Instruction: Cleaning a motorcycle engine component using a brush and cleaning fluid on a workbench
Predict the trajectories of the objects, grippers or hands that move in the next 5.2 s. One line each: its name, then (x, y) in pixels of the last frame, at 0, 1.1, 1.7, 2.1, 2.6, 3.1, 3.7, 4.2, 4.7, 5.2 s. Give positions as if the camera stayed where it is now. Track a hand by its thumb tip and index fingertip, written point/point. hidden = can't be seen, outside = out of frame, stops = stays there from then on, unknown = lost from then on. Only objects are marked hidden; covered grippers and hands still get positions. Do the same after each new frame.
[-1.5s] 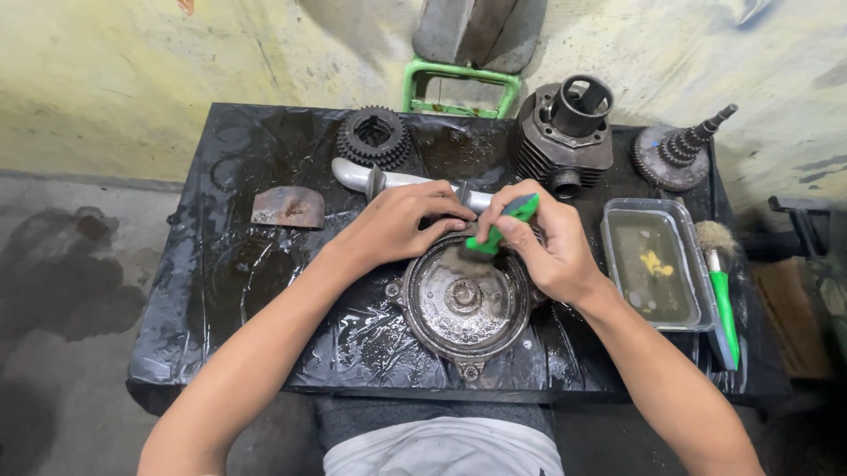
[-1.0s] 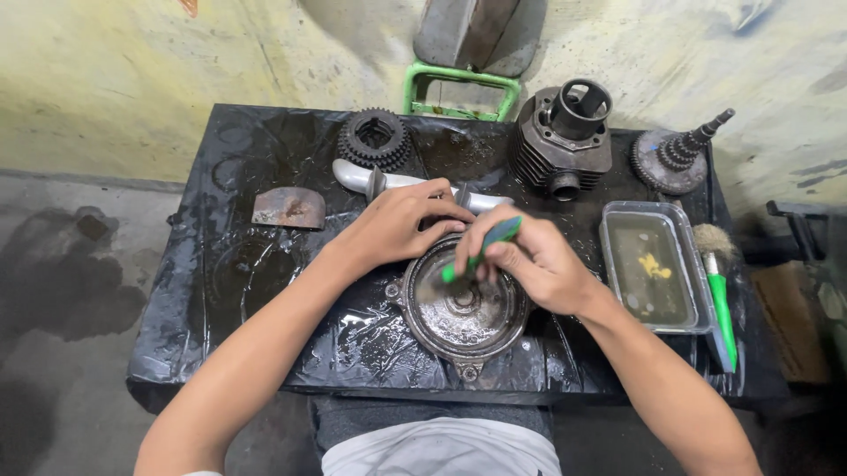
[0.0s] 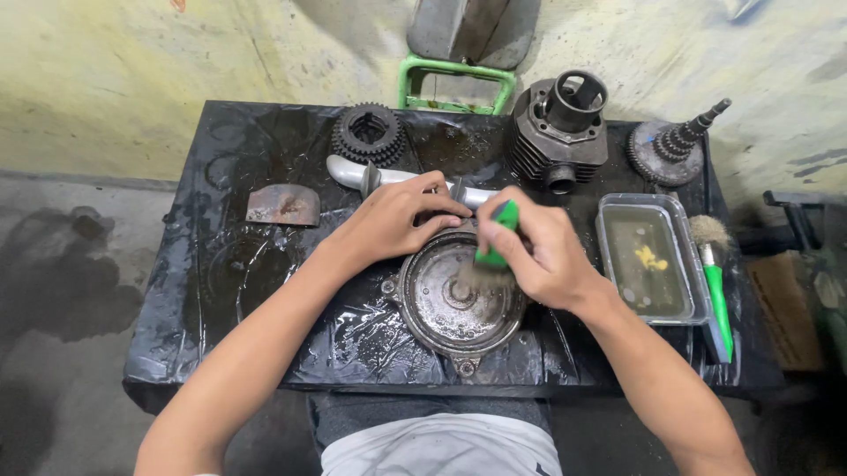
green-handled paintbrush: (496, 243) (450, 288) (508, 259) (521, 210) (514, 205) (501, 206) stops
curved silver metal pipe: (414, 185) (414, 185) (414, 185) (414, 185) (414, 185) (414, 185) (420, 185) (419, 181) (412, 183) (300, 93)
left hand: (459, 219)/(466, 214) (438, 184)/(445, 176) (439, 187)/(448, 181) (439, 188)/(447, 182) (435, 179)/(443, 172) (431, 184)/(439, 168) (424, 196)/(421, 168) (416, 194)/(423, 170) (413, 195)/(416, 170) (316, 122)/(286, 92)
right hand: (486, 224)/(478, 234) (461, 289)/(445, 300) (498, 235)/(493, 257) (532, 168)/(520, 182) (526, 195)/(520, 194) (513, 203)/(504, 203) (511, 202)/(503, 206) (517, 201)/(505, 206) (518, 198)/(503, 203) (520, 203)/(506, 199)

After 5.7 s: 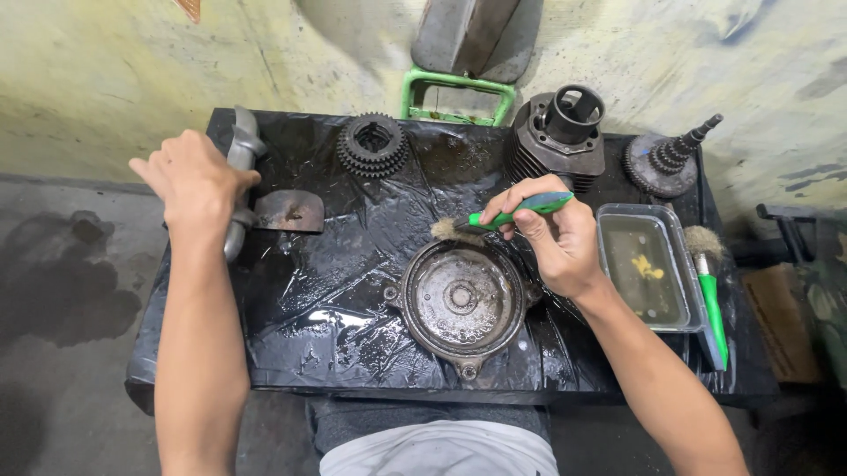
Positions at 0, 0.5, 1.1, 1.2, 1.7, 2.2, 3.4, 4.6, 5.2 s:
green-handled paintbrush: (503, 216) (507, 215) (506, 224) (501, 229) (503, 219) (519, 213) (504, 205) (518, 208) (537, 205)
left hand: (266, 176)/(218, 175) (278, 201)/(281, 186) (340, 184)/(359, 161) (378, 188)/(394, 182) (418, 206)/(424, 207) (410, 197)/(422, 195) (409, 194)/(423, 188) (407, 196)/(423, 186) (409, 197)/(428, 191)
right hand: (521, 211)/(507, 207) (522, 205)/(508, 212) (519, 214)/(507, 217) (512, 222)/(496, 224) (515, 219)/(503, 217) (527, 201)/(517, 204) (519, 199)/(508, 199) (528, 206)/(529, 208) (547, 184)/(542, 181)

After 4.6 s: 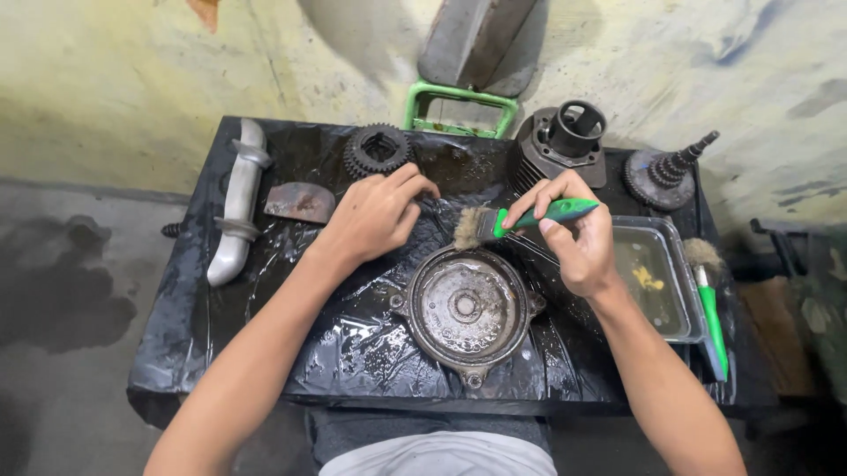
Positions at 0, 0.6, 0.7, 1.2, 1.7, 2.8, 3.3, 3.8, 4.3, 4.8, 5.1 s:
green-handled paintbrush: (524, 218) (542, 215) (526, 214) (527, 218) (526, 241) (488, 287) (509, 253) (509, 264) (507, 276) (505, 255) (497, 280)
right hand: (534, 215)/(535, 218) (552, 196)/(547, 192) (540, 199)/(533, 196) (544, 202)/(535, 193) (540, 216)/(529, 211) (487, 268)/(484, 279) (514, 229)/(507, 234) (510, 233)/(504, 237) (505, 243)/(499, 249) (510, 228)/(504, 233) (495, 250)/(487, 256)

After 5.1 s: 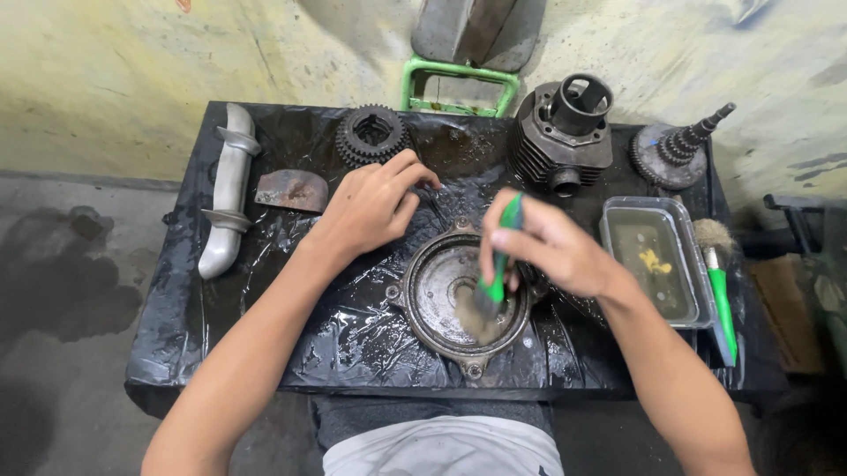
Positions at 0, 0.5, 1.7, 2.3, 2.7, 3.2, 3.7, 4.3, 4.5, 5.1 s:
green-handled paintbrush: (496, 268) (523, 227) (517, 255) (518, 258) (499, 272) (487, 277) (480, 275) (509, 262) (511, 228) (474, 238)
right hand: (493, 237)/(485, 243) (526, 197)/(517, 199) (504, 218)/(506, 222) (510, 228)/(504, 234) (498, 235)/(488, 246) (483, 240)/(478, 252) (480, 233)/(471, 246) (503, 216)/(494, 223) (528, 190)/(516, 193) (496, 202)/(487, 205)

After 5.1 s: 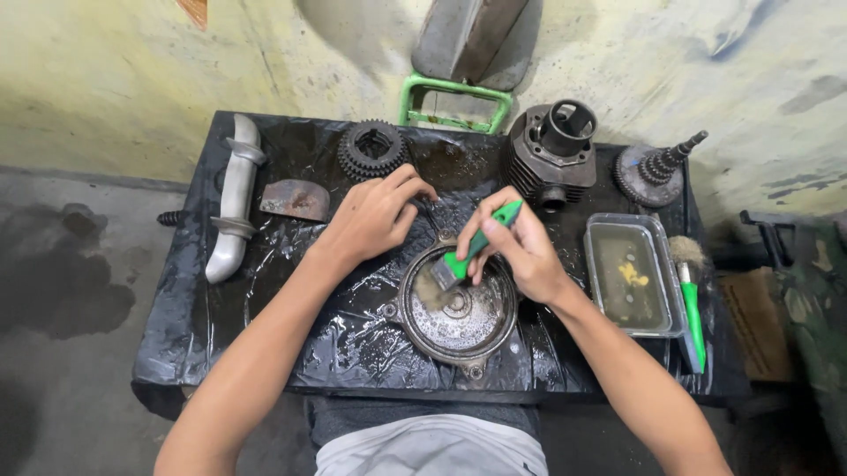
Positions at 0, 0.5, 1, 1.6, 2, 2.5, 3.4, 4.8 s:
green-handled paintbrush: (467, 253) (463, 262) (461, 269) (506, 254) (495, 258) (478, 250) (490, 261) (489, 258)
right hand: (487, 220)/(479, 222) (479, 227)/(467, 231) (473, 232)/(464, 240) (509, 210)/(502, 213) (501, 215)/(496, 215) (497, 223)/(489, 218) (504, 243)/(497, 248) (507, 223)/(494, 228)

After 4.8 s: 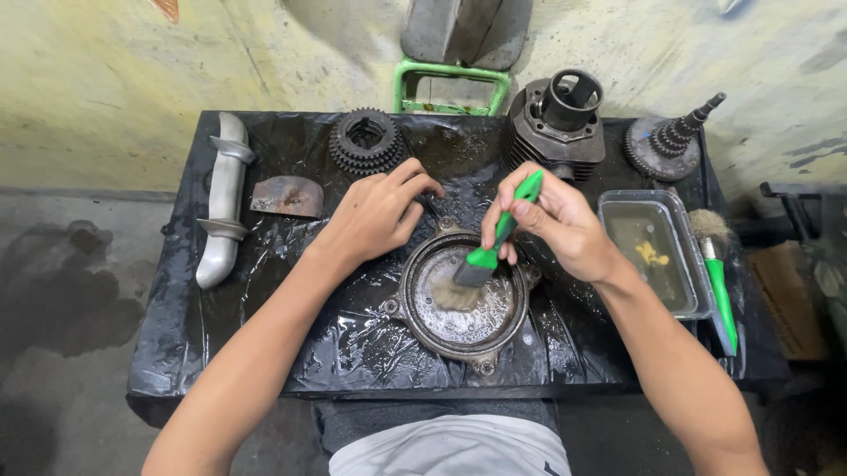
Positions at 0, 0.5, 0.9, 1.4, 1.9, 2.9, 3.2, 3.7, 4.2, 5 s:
green-handled paintbrush: (494, 242) (492, 242) (494, 230) (505, 252) (502, 252) (502, 227) (475, 279) (468, 275) (478, 275) (458, 259)
right hand: (511, 201)/(497, 208) (510, 200)/(496, 209) (513, 196)/(501, 200) (508, 231)/(496, 242) (502, 241)/(493, 252) (507, 199)/(501, 199) (469, 246)/(458, 251) (464, 234)/(451, 233) (472, 227)/(462, 229) (471, 219)/(464, 217)

